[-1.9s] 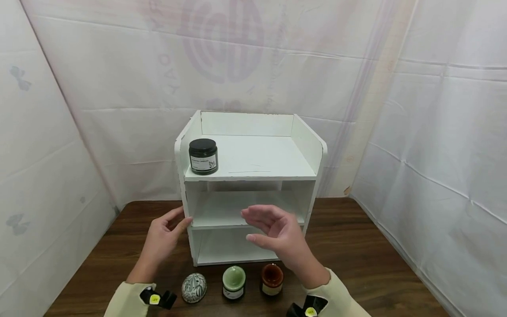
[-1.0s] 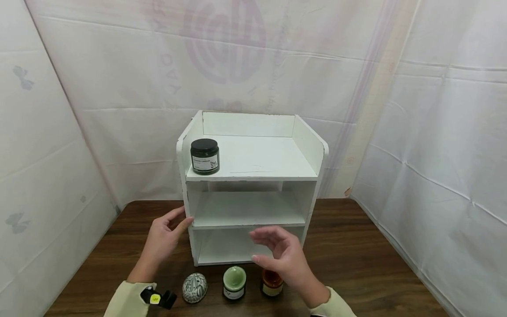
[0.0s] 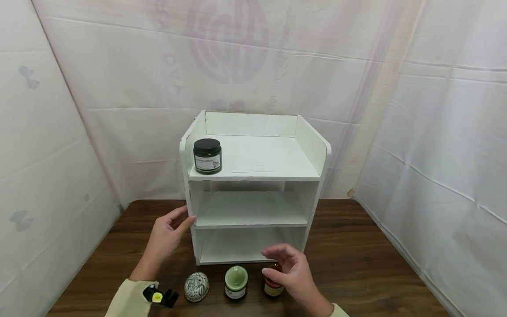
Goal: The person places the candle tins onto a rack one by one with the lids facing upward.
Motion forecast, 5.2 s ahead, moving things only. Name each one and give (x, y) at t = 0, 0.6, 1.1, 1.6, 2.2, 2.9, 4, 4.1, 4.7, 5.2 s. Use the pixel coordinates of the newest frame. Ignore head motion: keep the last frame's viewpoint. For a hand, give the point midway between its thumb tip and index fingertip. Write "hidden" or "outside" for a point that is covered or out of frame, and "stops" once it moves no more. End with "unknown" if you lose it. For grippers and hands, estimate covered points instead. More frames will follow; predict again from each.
right hand: (259, 262) (267, 263) (269, 265) (266, 273) (265, 276) stops

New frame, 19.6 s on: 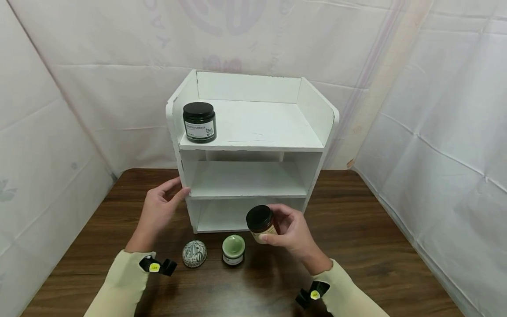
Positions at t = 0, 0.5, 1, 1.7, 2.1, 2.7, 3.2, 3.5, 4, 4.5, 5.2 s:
amber glass candle jar with black lid: (261, 224) (261, 224) (260, 224) (257, 221) (256, 217) (257, 209) (254, 205) (253, 203) (252, 193) (251, 179) (251, 157)
right hand: (254, 224) (254, 225) (253, 223) (250, 219) (249, 216) (249, 208) (247, 204) (246, 201) (246, 192) (246, 178) (245, 155)

